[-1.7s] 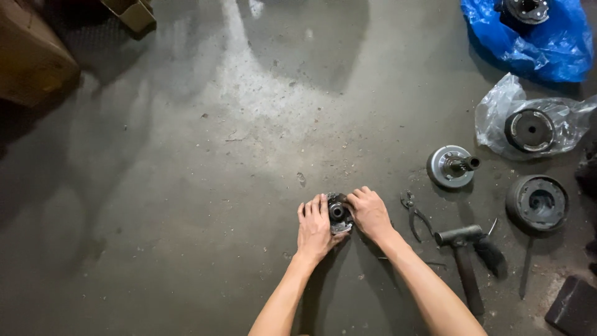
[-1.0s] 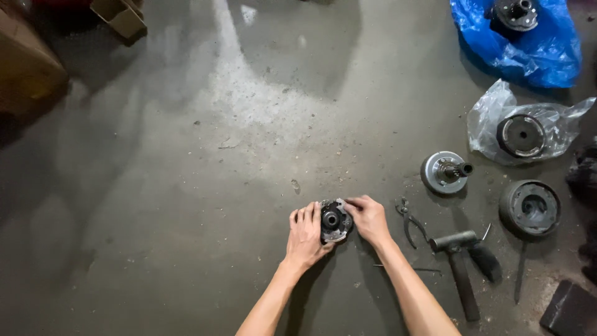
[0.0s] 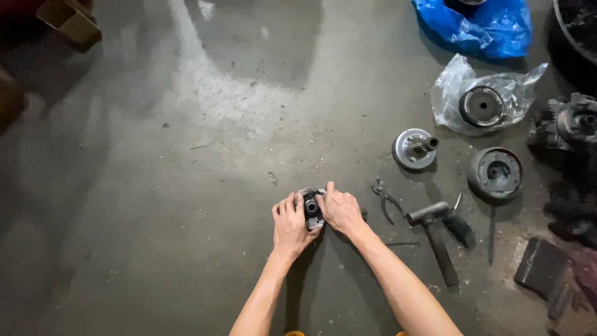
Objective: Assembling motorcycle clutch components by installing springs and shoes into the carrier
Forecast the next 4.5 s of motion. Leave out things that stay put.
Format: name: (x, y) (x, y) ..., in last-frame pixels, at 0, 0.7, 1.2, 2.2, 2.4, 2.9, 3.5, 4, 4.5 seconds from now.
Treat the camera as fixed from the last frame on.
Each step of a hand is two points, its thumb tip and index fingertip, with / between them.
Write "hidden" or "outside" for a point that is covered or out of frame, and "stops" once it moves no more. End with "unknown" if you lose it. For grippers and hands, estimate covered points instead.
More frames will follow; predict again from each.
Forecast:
right hand: (319, 198)/(330, 195) (349, 186)/(355, 185) (324, 196)/(336, 186) (367, 221)/(366, 222) (360, 214)/(360, 209) (324, 204)/(327, 201) (324, 202)/(327, 197) (314, 199)/(318, 196) (325, 192)/(326, 188)

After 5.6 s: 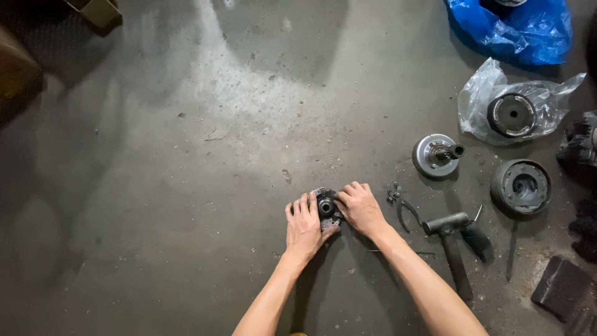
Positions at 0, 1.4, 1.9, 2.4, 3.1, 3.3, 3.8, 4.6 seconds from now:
dark metal pliers: (402, 204) (402, 204) (402, 204) (402, 204) (399, 195) (414, 186) (335, 237) (344, 240)
small clutch spring: hidden hidden hidden hidden (365, 229) (334, 216) (318, 221) (325, 227)
left hand: (338, 229)/(313, 193) (337, 229)/(312, 194) (329, 234)/(313, 194) (327, 233)/(314, 197) (365, 233)/(368, 228) (342, 224)/(340, 214) (323, 229)/(318, 218) (336, 241)/(334, 232)
right hand: (335, 202)/(339, 201) (353, 194)/(352, 192) (353, 196)/(348, 191) (348, 201)/(340, 200) (393, 192)/(404, 192) (409, 173)/(417, 173) (339, 242)/(344, 258) (341, 248)/(353, 259)

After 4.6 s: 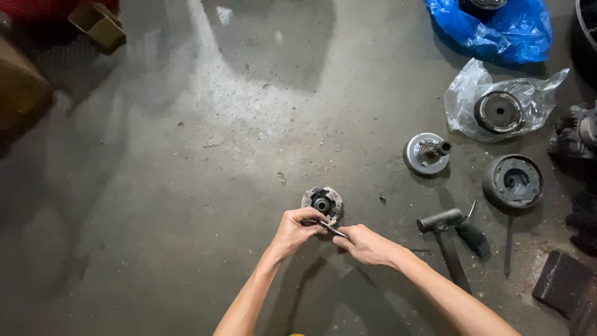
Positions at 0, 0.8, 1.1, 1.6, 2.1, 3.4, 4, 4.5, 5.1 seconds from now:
round clutch carrier with shoes: (322, 206) (322, 206) (322, 206) (325, 198) stops
dark metal pliers: (337, 232) (338, 235) (353, 216) (354, 215) (350, 216) (390, 200) (345, 237) stops
small clutch spring: (321, 222) (325, 224) (295, 216) (323, 210) (332, 208) hidden hidden hidden hidden
small clutch spring: hidden hidden hidden hidden hidden (367, 226) (333, 217) (335, 225) (336, 227)
left hand: (330, 234)/(328, 225) (327, 231)/(330, 224) (297, 219)/(298, 217) (323, 212)/(324, 211) (331, 211)/(333, 211) (360, 236)/(367, 231) (333, 226)/(331, 215) (339, 237)/(338, 225) (346, 241)/(346, 229)
right hand: (335, 240)/(347, 250) (336, 244)/(350, 256) (347, 227)/(349, 239) (351, 220)/(347, 229) (348, 222)/(344, 233) (381, 208)/(375, 209) (345, 241)/(355, 255) (349, 242)/(354, 252) (346, 249)/(358, 261)

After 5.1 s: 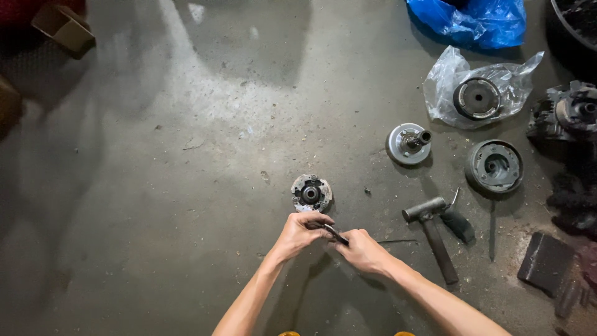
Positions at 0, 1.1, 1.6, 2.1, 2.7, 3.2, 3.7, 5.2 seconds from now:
dark metal pliers: (337, 235) (343, 207) (352, 205) (338, 197) (412, 167) (345, 229) (333, 235) (337, 185)
small clutch spring: (322, 225) (301, 190) (318, 205) (317, 202) hidden hidden hidden hidden
small clutch spring: (368, 190) (368, 190) (368, 190) (368, 190) (341, 199) (319, 206) (320, 225) (301, 219)
left hand: (333, 238)/(332, 226) (303, 195)/(302, 192) (321, 205)/(320, 206) (322, 204)/(321, 204) (365, 199)/(370, 192) (320, 215)/(318, 205) (325, 236)/(323, 227) (305, 223)/(303, 220)
right hand: (334, 246)/(346, 257) (342, 211)/(334, 219) (350, 211)/(344, 221) (338, 204)/(332, 211) (398, 174)/(393, 175) (348, 229)/(347, 240) (335, 244)/(345, 255) (332, 193)/(336, 202)

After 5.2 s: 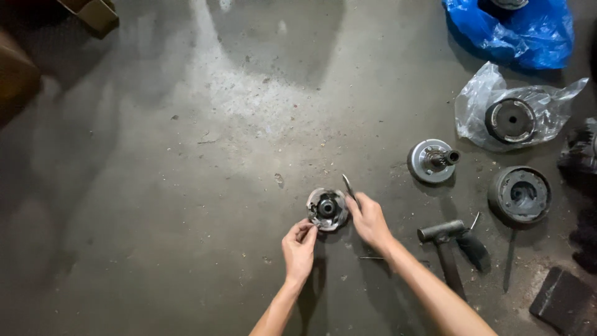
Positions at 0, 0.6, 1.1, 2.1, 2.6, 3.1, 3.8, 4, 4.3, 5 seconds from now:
round clutch carrier with shoes: (327, 209) (330, 201) (331, 201) (333, 207) (340, 221) (339, 225) (341, 225) (338, 227) (336, 231) (341, 230)
dark metal pliers: (353, 193) (371, 212) (364, 214) (397, 183) stops
thin metal hook rod: (382, 259) (382, 259) (382, 259) (391, 264) (345, 217) (333, 216) (327, 230) (321, 223) (310, 216) (366, 211)
small clutch spring: (312, 225) (333, 211) hidden hidden hidden hidden hidden hidden hidden hidden
left hand: (315, 229)/(314, 226) (335, 212)/(334, 212) (340, 210)/(339, 211) (337, 230)/(323, 190) (317, 225)/(306, 209) (333, 229)/(323, 210) (330, 228)/(324, 216) (331, 230)/(324, 221) (326, 228)/(324, 226) (338, 254)/(336, 210)
right hand: (346, 201)/(349, 210) (368, 218)/(361, 229) (360, 220)/(355, 231) (389, 272)/(391, 262) (357, 220)/(363, 222) (350, 223)/(356, 225) (345, 236)/(341, 237) (343, 232)/(345, 238) (335, 233)/(342, 238) (379, 213)/(378, 212)

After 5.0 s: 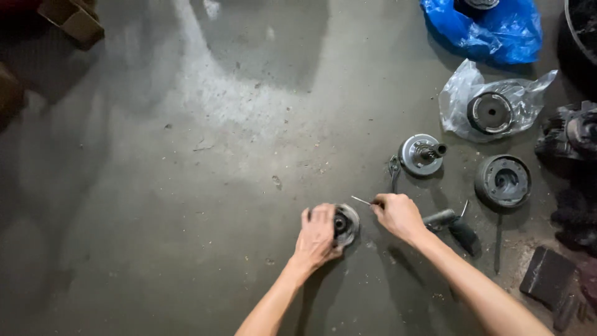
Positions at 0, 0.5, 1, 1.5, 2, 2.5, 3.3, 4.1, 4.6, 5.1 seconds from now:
round clutch carrier with shoes: (340, 225) (342, 218) (344, 218) (341, 221) (341, 230) (335, 211) (342, 214) (341, 212) (346, 221) (345, 214)
thin metal hook rod: (369, 203) (348, 212) (341, 224) (339, 216) (351, 208) (364, 199) (346, 207) (342, 206) (362, 198) (380, 191)
left hand: (337, 249)/(335, 205) (334, 240)/(325, 219) (334, 221)/(329, 204) (335, 221)/(329, 212) (336, 220)/(332, 215) (348, 227)/(326, 200) (335, 216)/(329, 198) (334, 212)/(329, 205) (334, 214)/(330, 209) (348, 236)/(336, 190)
right hand: (377, 207)/(375, 206) (353, 215)/(359, 216) (345, 234)/(344, 231) (345, 230)/(344, 230) (334, 202)/(336, 206) (371, 202)/(370, 201) (350, 211)/(356, 212) (346, 217)/(341, 219) (353, 205)/(354, 200) (381, 186)/(393, 183)

